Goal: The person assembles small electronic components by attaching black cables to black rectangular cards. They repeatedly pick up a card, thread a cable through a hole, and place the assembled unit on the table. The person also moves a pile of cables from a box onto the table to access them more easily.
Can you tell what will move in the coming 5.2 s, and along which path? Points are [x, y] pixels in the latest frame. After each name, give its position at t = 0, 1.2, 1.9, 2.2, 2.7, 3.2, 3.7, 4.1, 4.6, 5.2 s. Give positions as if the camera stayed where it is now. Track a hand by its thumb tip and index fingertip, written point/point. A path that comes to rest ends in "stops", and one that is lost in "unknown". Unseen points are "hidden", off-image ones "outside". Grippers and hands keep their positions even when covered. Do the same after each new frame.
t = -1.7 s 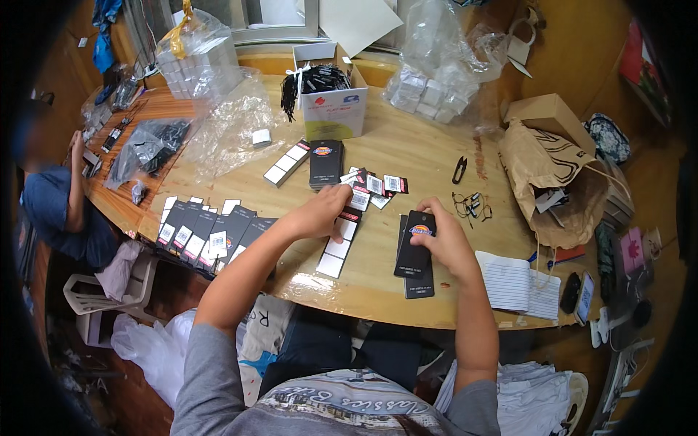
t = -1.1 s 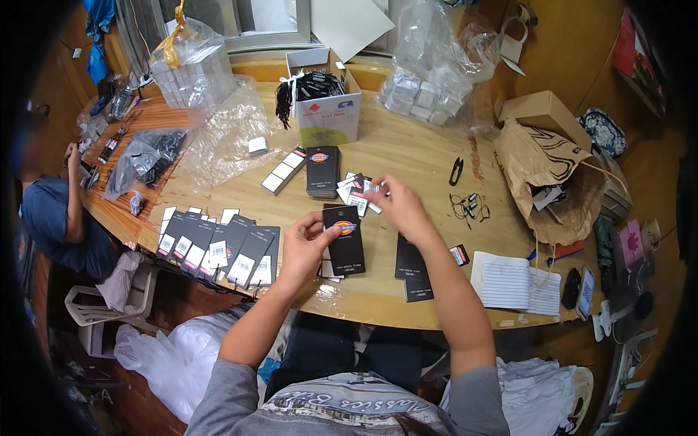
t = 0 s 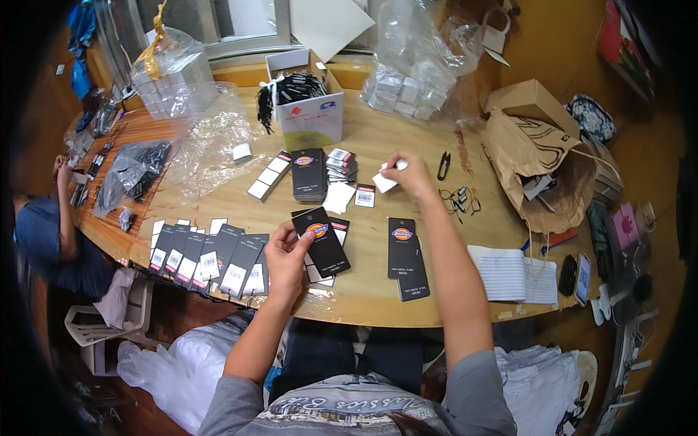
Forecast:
black logo hang tag: [322, 242] [315, 241] [306, 244] [324, 243] [346, 208] [367, 229] [373, 236] [388, 241] [354, 252] [365, 260]
long white label tag with red stripe: hidden [306, 264] [306, 270] [317, 271] [325, 204] [345, 232] [350, 238] [362, 240] [329, 256] hidden
small barcode tag: [365, 196] [365, 196] [365, 204] [387, 202] [394, 195] [387, 220] [393, 230] [396, 242] [350, 250] [372, 254]
small barcode tags: [387, 178] [442, 258] stops
black string with plastic seal: [466, 201] [466, 201] [466, 201] [466, 201] [466, 201] [464, 198] [461, 196] [409, 180] [412, 195] [443, 212]
left hand: [311, 233]/[306, 222] [304, 231]/[298, 223] [294, 234]/[289, 225] [316, 229]/[316, 219] [344, 201]/[343, 192] [365, 218]/[363, 212] [370, 224]/[369, 218] [385, 229]/[389, 216] [348, 239]/[352, 234] [357, 245]/[361, 239]
right hand: [382, 175]/[387, 168] [345, 193]/[356, 185] [374, 212]/[375, 198] [379, 210]/[387, 181] [382, 193]/[388, 179] [467, 188]/[467, 184] [465, 185]/[467, 184] [420, 176]/[420, 173] [431, 189]/[431, 183] [453, 198]/[444, 195]

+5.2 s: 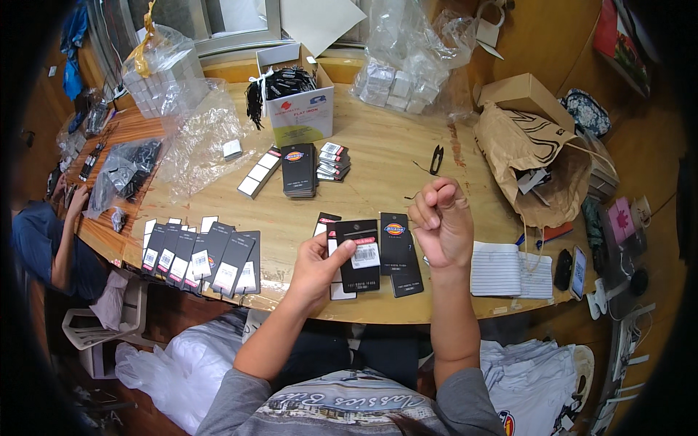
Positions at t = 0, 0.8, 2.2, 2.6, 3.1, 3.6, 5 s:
black logo hang tag: [359, 256] [324, 237] [349, 244] [355, 246] [351, 244] [358, 248] [354, 272]
small barcode tag: [364, 251] [352, 233] [362, 234] [365, 239] [359, 242] [365, 245] [360, 268]
black string with plastic seal: [438, 207] [384, 230] [359, 266] [361, 270] [352, 265] [356, 289] [351, 290]
left hand: [351, 241]/[355, 234] [342, 232]/[340, 225] [335, 255]/[349, 227] [345, 255]/[353, 230] [337, 246]/[343, 234] [340, 256]/[351, 244] [337, 269]/[345, 261]
right hand: [448, 193]/[440, 189] [361, 235]/[365, 231] [369, 241]/[374, 237] [370, 238]/[377, 236] [363, 250]/[373, 244] [366, 253]/[376, 249] [363, 277]/[371, 273]

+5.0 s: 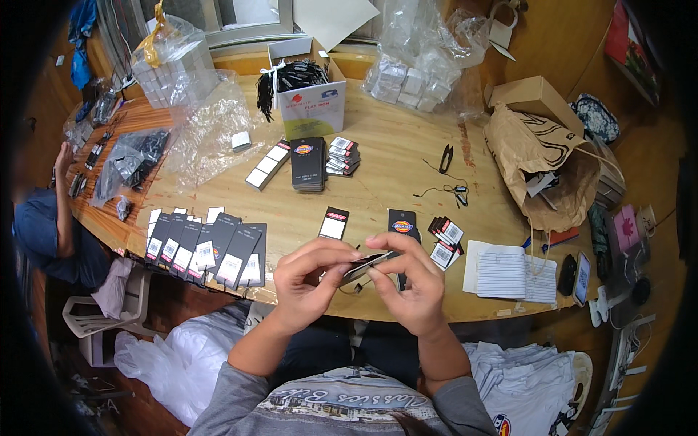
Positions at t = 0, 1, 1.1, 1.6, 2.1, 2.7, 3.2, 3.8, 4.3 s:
black logo hang tag: [362, 267] [370, 279] [370, 278] [361, 284] [356, 287] [349, 289] [373, 263] [367, 286] [364, 290]
long white label tag with red stripe: hidden [324, 259] [324, 257] [356, 282] [351, 287] [351, 276] [367, 265] [354, 280] [356, 288]
black string with plastic seal: [359, 286] [357, 250] [357, 249] hidden hidden [359, 254] [376, 257] [382, 266] [382, 274]
left hand: [345, 264]/[353, 256] [350, 296]/[369, 283] [347, 285]/[369, 279] [360, 270]/[362, 260] [357, 272]/[358, 266] [347, 249]/[350, 243] [300, 228]/[309, 221] [371, 267]/[365, 243] [377, 276]/[369, 225]
right hand: [371, 273]/[380, 269] [373, 279]/[384, 275] [373, 276]/[384, 272] [368, 274]/[377, 266] [363, 281]/[374, 267] [362, 264]/[363, 253] [399, 266]/[400, 250] [395, 265]/[387, 260] [394, 269]/[384, 267]

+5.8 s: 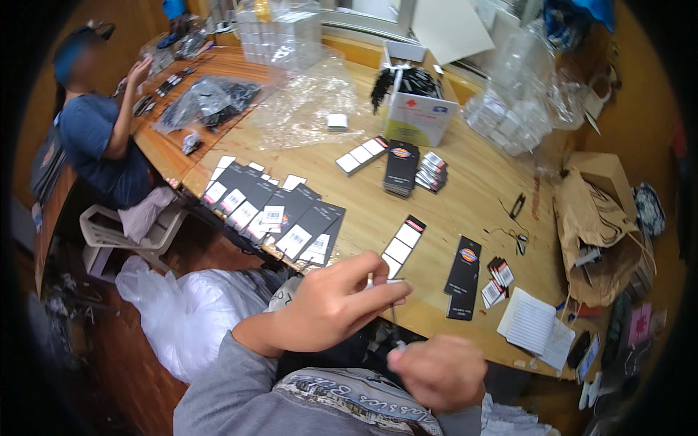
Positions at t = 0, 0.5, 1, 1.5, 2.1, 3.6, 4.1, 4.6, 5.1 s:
black logo hang tag: [390, 312] [159, 172] [209, 176] [219, 174] stops
long white label tag with red stripe: hidden [166, 147] [213, 161] stops
small barcode tag: hidden [147, 189] [199, 183] [208, 188] stops
black string with plastic seal: [394, 322] [228, 234] [176, 195] hidden hidden hidden hidden hidden hidden
black logo hang tag: [464, 266] [464, 266] [464, 266] [464, 266] [464, 266] [429, 285] [432, 281] [423, 284] [419, 288]
long white label tag with red stripe: [400, 247] [400, 247] [400, 247] [400, 247] [400, 247] [450, 251] [443, 249] [431, 253] [429, 254]
small barcode tag: hidden [500, 276] [500, 276] [500, 276] hidden [502, 274] [450, 266] [443, 272] [439, 273]
black string with plastic seal: [515, 239] [515, 239] [515, 239] [515, 239] [515, 239] [515, 239] [515, 239] [507, 237] [514, 220]
left hand: [383, 310]/[397, 291] [130, 185]/[134, 190] [200, 180]/[189, 176] [177, 218]/[187, 181] [360, 235]/[373, 201] [447, 257]/[442, 262] [440, 260]/[435, 261] [430, 262]/[427, 260] [426, 264]/[423, 263]
right hand: [398, 368]/[392, 356] [366, 384]/[348, 372] [384, 365]/[367, 349] [396, 357]/[383, 342] [486, 269]/[491, 255] [498, 278]/[512, 271] [457, 269]/[462, 267] [507, 235]/[508, 229] [514, 206]/[513, 206]

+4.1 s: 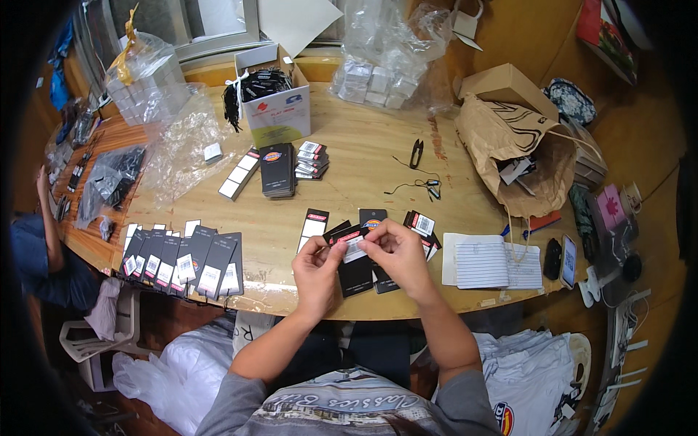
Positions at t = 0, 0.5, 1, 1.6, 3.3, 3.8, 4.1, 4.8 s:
black logo hang tag: [351, 265] [342, 271] [338, 277] [338, 271] [317, 254] [327, 249] [331, 246] [329, 256]
long white label tag with red stripe: [336, 233] [324, 242] [321, 244] [306, 243] [300, 262] [296, 251] [304, 256] [308, 250]
small barcode tag: [352, 246] [343, 256] [339, 259] [328, 251] [324, 246] [334, 247] stops
black string with plastic seal: [424, 186] [419, 188] [416, 170] [414, 154] [344, 261] [369, 254] [369, 257] [364, 266]
left hand: [341, 244]/[336, 247] [329, 251]/[326, 250] [325, 254]/[322, 255] [313, 248]/[319, 239] [322, 253]/[304, 246] [315, 252]/[309, 231] [319, 256]/[313, 240] [307, 251]/[308, 236]
right hand: [365, 244]/[369, 241] [417, 187]/[416, 181] [409, 156]/[410, 157] [414, 117]/[412, 110] [337, 246]/[342, 248] [346, 247]/[351, 245] [343, 250]/[349, 247] [338, 258]/[343, 252]

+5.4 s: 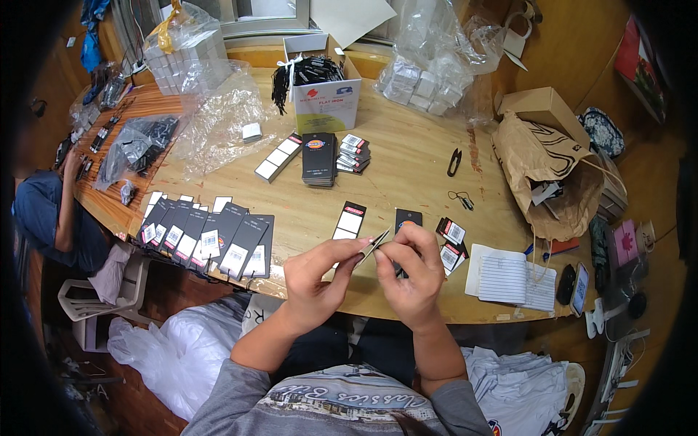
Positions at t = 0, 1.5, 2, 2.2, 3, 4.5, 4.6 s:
black logo hang tag: [372, 247] [377, 259] [372, 273] [384, 255] [370, 275] [364, 292] [353, 314]
long white label tag with red stripe: [364, 249] [371, 250] [365, 275] [387, 244] [357, 270] [358, 293] [347, 311]
black string with plastic seal: [398, 269] [372, 247] [392, 258] [398, 256] [396, 261] [397, 281] [402, 287]
left hand: [352, 257]/[363, 243] [331, 223]/[329, 224] [354, 236]/[367, 230] [378, 256]/[381, 238] [382, 260]/[374, 242] [394, 293]/[402, 245] [386, 303]/[405, 269]
right hand: [378, 254]/[387, 249] [396, 264]/[397, 256] [414, 258]/[410, 244] [412, 254]/[404, 246] [412, 254]/[400, 254] [407, 274]/[401, 272] [415, 276]/[409, 274]

